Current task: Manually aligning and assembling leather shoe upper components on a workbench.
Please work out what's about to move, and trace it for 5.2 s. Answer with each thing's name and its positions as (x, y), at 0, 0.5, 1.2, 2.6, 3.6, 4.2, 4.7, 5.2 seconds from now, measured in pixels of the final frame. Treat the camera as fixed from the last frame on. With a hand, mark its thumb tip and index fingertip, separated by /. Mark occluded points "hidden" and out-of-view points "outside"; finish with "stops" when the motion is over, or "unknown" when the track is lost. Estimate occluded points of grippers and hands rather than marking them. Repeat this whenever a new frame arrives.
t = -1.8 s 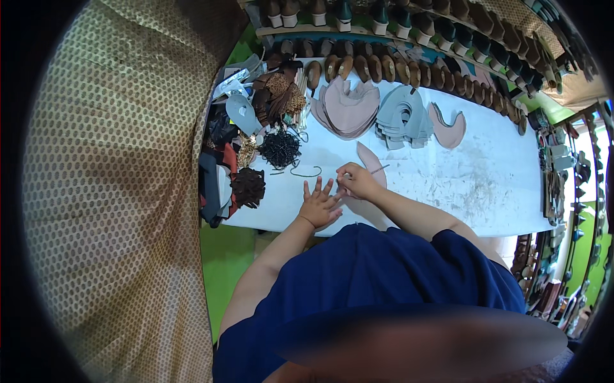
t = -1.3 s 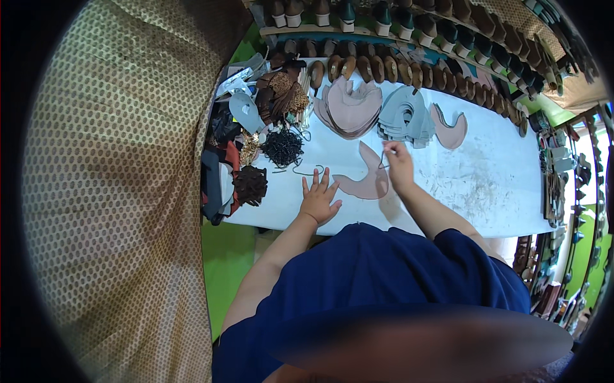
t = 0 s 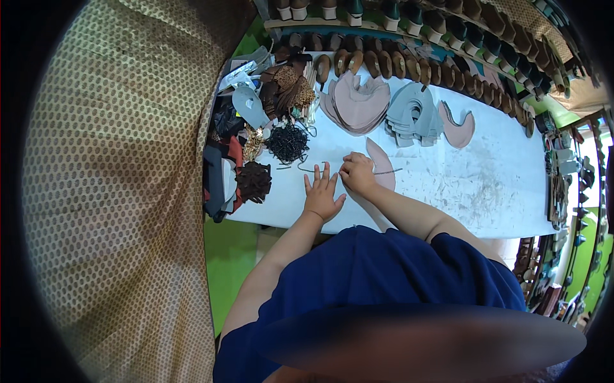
thin black trim strip: (382, 172) (385, 171) (369, 171) (365, 181) (356, 178) (357, 179) (359, 175) (356, 180)
right hand: (343, 173)/(344, 171) (347, 170)/(347, 167) (397, 166)/(396, 162) (390, 193)/(389, 185) (389, 198)/(389, 194) (384, 196)/(383, 193) (389, 181)/(390, 177) (384, 195)/(384, 193)

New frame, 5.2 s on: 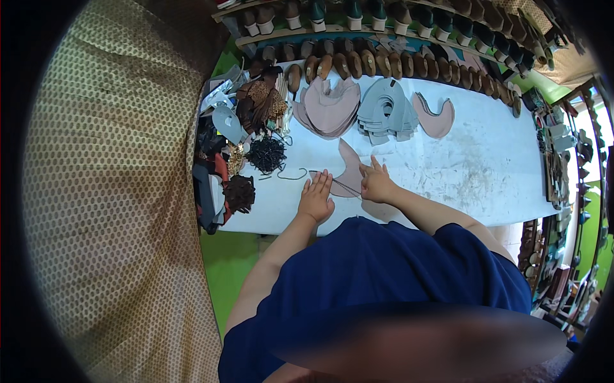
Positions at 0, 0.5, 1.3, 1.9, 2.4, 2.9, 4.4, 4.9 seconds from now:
curved pink leather shoe upper: (349, 180) (349, 180) (349, 180) (349, 180) (349, 184) (345, 193) (353, 201) (357, 198)
thin black trim strip: (337, 182) (340, 178) (341, 177) (342, 175) (338, 176) (337, 183) (352, 179) (353, 175)
right hand: (366, 195)/(365, 192) (369, 179)/(370, 175) (363, 163)/(362, 156) (362, 161)/(361, 156) (368, 196)/(365, 192) (356, 202)/(351, 196) (363, 172)/(363, 172) (361, 171)/(360, 170)

